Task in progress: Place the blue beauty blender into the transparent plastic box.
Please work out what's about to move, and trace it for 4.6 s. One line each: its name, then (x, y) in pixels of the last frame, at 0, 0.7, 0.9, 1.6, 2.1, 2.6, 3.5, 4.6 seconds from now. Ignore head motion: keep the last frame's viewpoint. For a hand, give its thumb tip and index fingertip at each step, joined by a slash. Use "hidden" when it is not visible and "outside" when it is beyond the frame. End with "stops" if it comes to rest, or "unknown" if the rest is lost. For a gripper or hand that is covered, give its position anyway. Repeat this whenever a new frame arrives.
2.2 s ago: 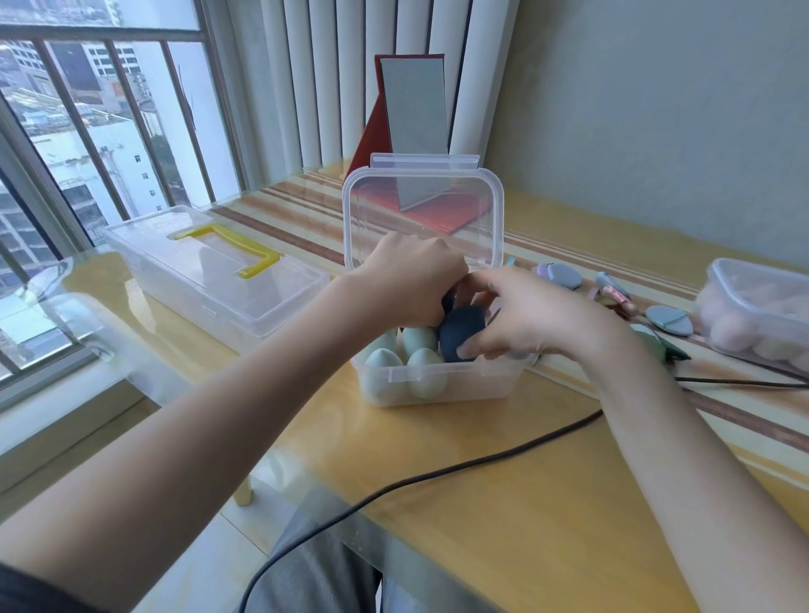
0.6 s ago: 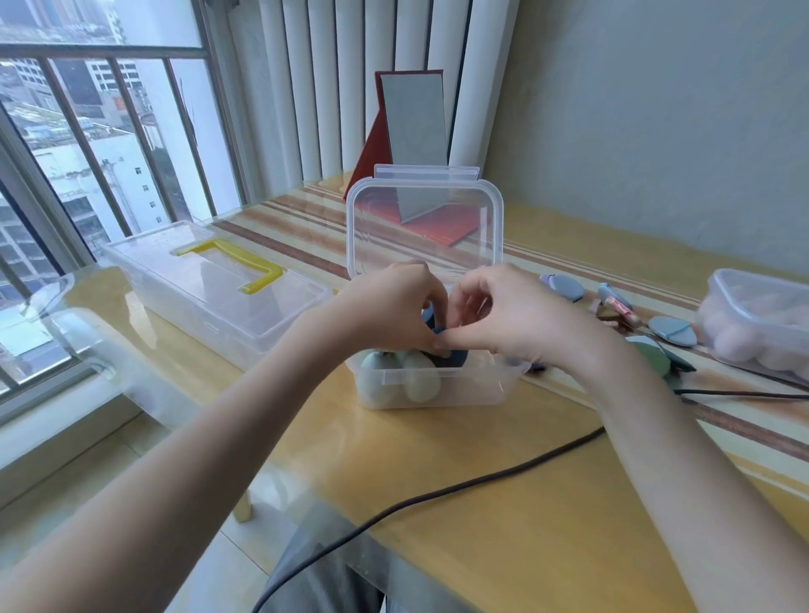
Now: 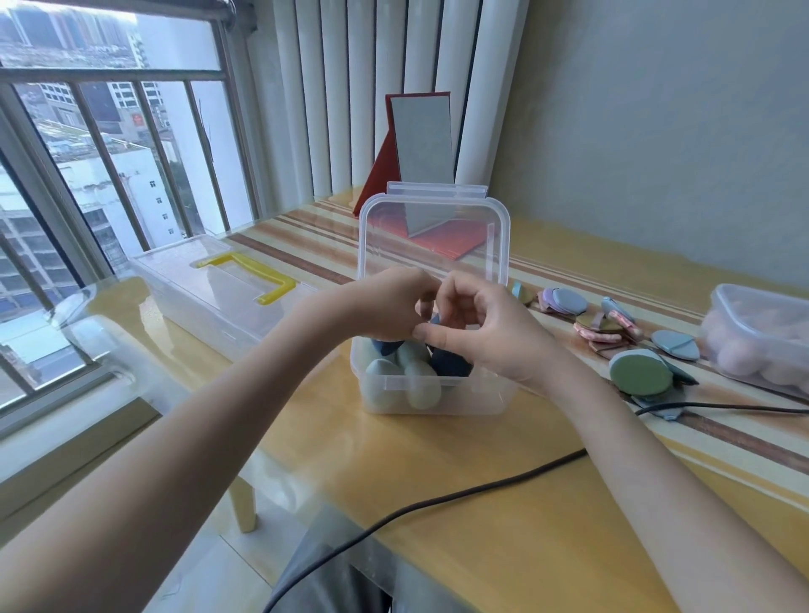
small clear plastic box with hinged lid: (436, 379) (436, 379) (436, 379) (436, 379) (418, 381) (424, 375) (417, 375) (408, 373)
dark blue beauty blender: (436, 321) (507, 278) (504, 312) (461, 353) (434, 347) (445, 352) (424, 354) (421, 352)
left hand: (424, 325)/(434, 319) (468, 329)/(481, 322) (490, 370)/(488, 339) (444, 348)/(447, 327) (424, 350)/(433, 329) (420, 338)/(413, 361) (396, 329)/(417, 349) (397, 319)/(409, 317)
right hand: (412, 329)/(446, 320) (512, 265)/(506, 260) (499, 299)/(491, 295) (478, 373)/(456, 371) (437, 369)/(458, 361) (449, 326)/(459, 314) (442, 337)/(422, 341) (432, 341)/(423, 343)

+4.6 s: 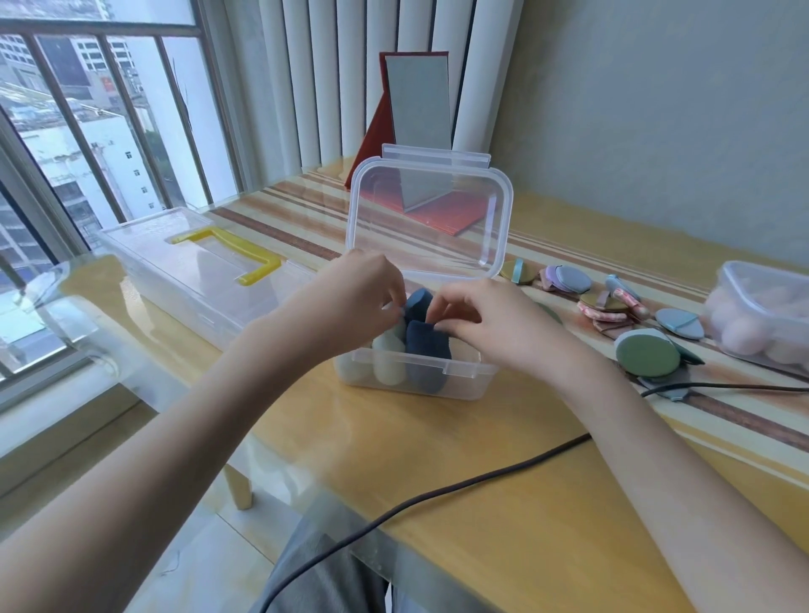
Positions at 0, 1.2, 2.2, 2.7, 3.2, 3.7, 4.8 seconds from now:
small clear plastic box with hinged lid: (417, 361) (416, 361) (415, 362) (426, 362) (428, 365) (430, 362) (436, 356)
left hand: (398, 300)/(410, 297) (390, 330)/(424, 302) (372, 329)/(393, 302) (390, 337)/(408, 315) (414, 331)/(441, 324) (412, 337)/(424, 308) (386, 321)/(379, 258)
right hand: (435, 323)/(425, 325) (457, 315)/(449, 335) (442, 327)/(429, 332) (462, 315)/(455, 314) (431, 342)/(427, 343) (464, 282)/(461, 286) (484, 224)/(518, 196)

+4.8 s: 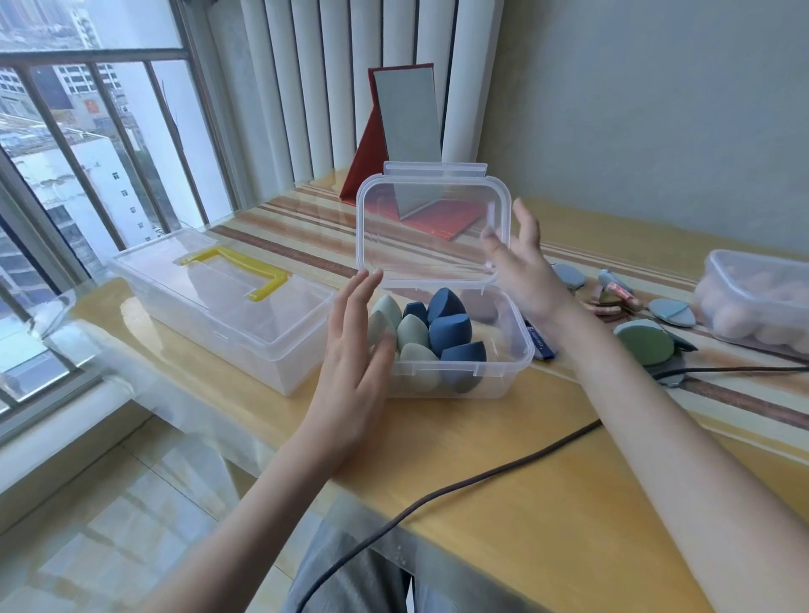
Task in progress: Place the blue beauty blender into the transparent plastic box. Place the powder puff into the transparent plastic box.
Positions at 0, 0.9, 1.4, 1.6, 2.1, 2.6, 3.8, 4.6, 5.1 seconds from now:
small clear plastic box with hinged lid: (445, 358) (428, 344) (447, 311) (495, 275) outside outside (778, 240) stops
long clear compartment box with yellow handle: (225, 301) (225, 301) (225, 301) (225, 301) (225, 301) (225, 301) (225, 301) (305, 280) (353, 307)
left hand: (394, 327)/(383, 268) (402, 374)/(408, 320) (422, 373)/(420, 313) (463, 335)/(466, 272) (779, 265)/(794, 211) (773, 274)/(788, 220) (494, 320)/(519, 298) (264, 237)/(232, 220) (326, 290)/(333, 294)
right hand: (481, 229)/(510, 200) (464, 368)/(469, 315) (473, 353)/(496, 287) (565, 305)/(541, 254) outside (808, 232)/(799, 215) (550, 309)/(540, 290) (371, 301)/(357, 258) (307, 241)/(333, 254)

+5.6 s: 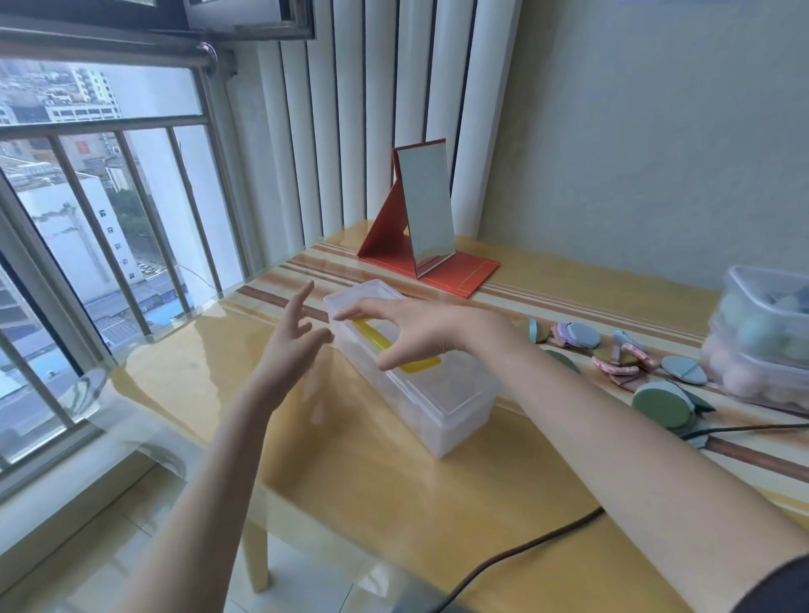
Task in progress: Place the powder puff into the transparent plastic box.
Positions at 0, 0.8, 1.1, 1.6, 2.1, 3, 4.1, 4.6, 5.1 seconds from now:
long clear compartment box with yellow handle: (408, 367) (386, 336) (387, 332) (379, 322) (419, 330) (385, 340) (394, 337) (390, 354) (393, 367)
left hand: (334, 332)/(318, 281) (332, 318)/(321, 309) (337, 314)/(306, 289) (371, 319)/(301, 290) (449, 390)/(424, 318) (350, 298)/(335, 287) (364, 348)/(304, 268) (394, 343)/(394, 316) (427, 392)/(420, 321)
right hand: (380, 360)/(337, 312) (409, 349)/(412, 301) (430, 346)/(433, 310) (436, 318)/(435, 300) (405, 309)/(418, 284) (423, 299)/(425, 306) (455, 314)/(458, 287) (445, 309)/(447, 301) (528, 400)/(515, 360)

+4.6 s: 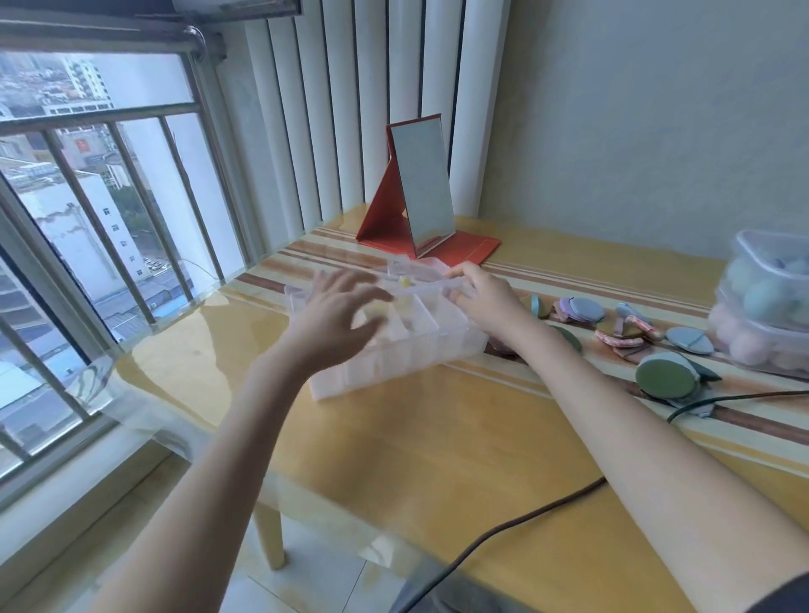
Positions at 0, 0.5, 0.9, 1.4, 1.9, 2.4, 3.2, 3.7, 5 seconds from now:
long clear compartment box with yellow handle: (389, 335) (392, 347) (402, 348) (396, 354) stops
mauve powder puff with blue back: (512, 339) (512, 339) (529, 328) (546, 314) (528, 295) (529, 293) (510, 298) (508, 296) (435, 325)
round mauve powder puff: (557, 358) (557, 358) (557, 358) (557, 358) (560, 317) (535, 280) (506, 282) (509, 276) (436, 318)
mauve powder puff with ribbon: (536, 341) (536, 341) (536, 341) (536, 341) (536, 341) (536, 341) (540, 283) (515, 287) (443, 316)
left hand: (393, 324)/(392, 296) (428, 371)/(419, 300) (442, 363)/(443, 301) (533, 308)/(539, 295) (504, 285)/(521, 285) (549, 295)/(546, 281) (493, 261)/(519, 269) (500, 245)/(526, 273) (430, 285)/(431, 279)
right hand: (444, 288)/(446, 280) (530, 376)/(517, 337) (522, 327)/(536, 348) (538, 321)/(547, 312) (553, 307)/(548, 294) (538, 272)/(537, 267) (542, 270)/(549, 266) (516, 274)/(531, 275) (433, 295)/(428, 284)

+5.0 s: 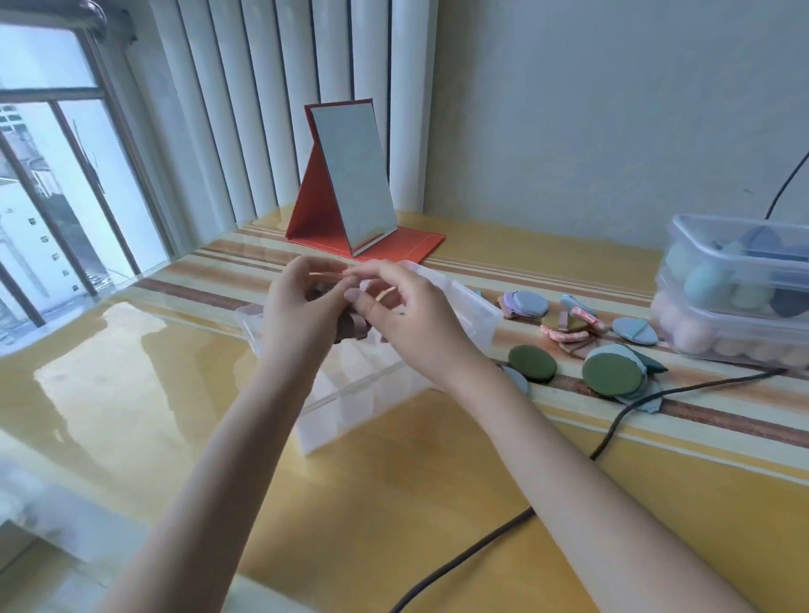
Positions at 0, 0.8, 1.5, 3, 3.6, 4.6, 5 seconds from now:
mauve powder puff with blue back: (344, 326) (239, 317) (273, 346) (323, 333) (319, 355) (307, 387) (307, 387)
round mauve powder puff: (350, 319) (243, 302) (280, 330) (293, 390) stops
mauve powder puff with ribbon: (358, 316) (282, 377) (274, 397) stops
left hand: (349, 280)/(349, 273) (207, 249)/(229, 286) (245, 277)/(281, 326) (262, 317)/(268, 316) (288, 333)/(307, 379) (284, 362)/(300, 328) (304, 351)/(310, 326)
right hand: (348, 292)/(345, 279) (289, 366)/(305, 361) (284, 330)/(303, 348) (322, 296)/(321, 292) (309, 321)/(309, 313) (284, 327)/(294, 370) (297, 310)/(298, 351)

